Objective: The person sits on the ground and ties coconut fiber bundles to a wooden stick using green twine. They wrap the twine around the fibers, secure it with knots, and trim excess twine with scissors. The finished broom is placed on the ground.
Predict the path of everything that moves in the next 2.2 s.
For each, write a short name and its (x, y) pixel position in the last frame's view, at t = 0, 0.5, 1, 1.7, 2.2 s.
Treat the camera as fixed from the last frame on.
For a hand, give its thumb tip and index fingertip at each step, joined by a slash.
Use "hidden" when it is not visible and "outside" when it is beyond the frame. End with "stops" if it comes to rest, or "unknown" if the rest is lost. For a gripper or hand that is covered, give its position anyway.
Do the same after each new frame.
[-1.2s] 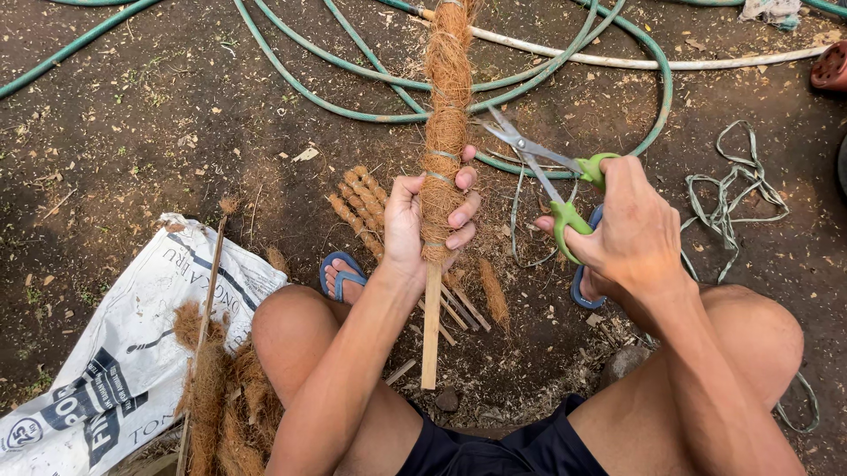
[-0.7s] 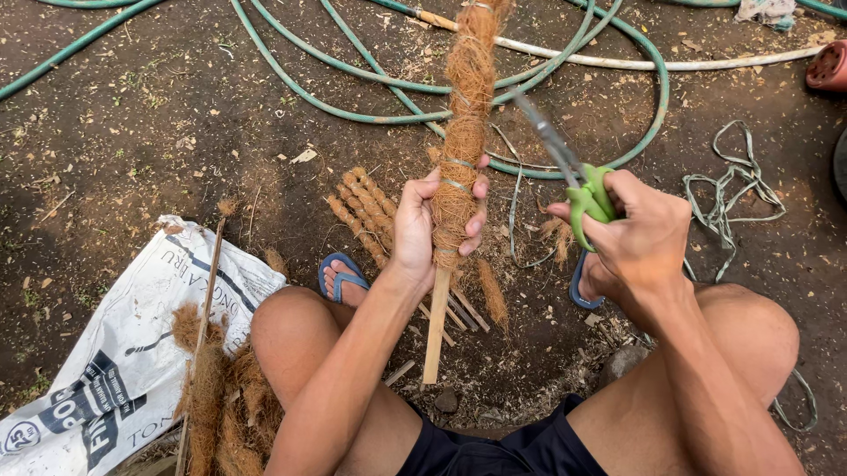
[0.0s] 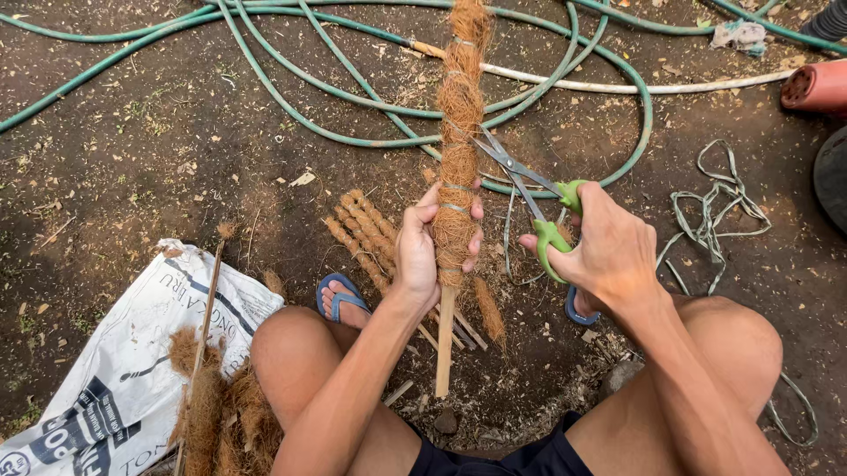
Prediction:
coconut fiber wrapped wooden stick: (458, 167) (457, 150) (477, 130) (417, 226) (395, 276)
green-handled scissors: (537, 197) (576, 172) (597, 162) (573, 221) hidden
left hand: (434, 202)/(473, 181) (433, 194)/(456, 165) (474, 195)/(463, 158) (432, 239)/(418, 226) (425, 286)/(397, 272)
right hand: (525, 237)/(571, 197) (558, 205)/(592, 191) (565, 191)/(565, 195) (547, 237)/(551, 240) unknown

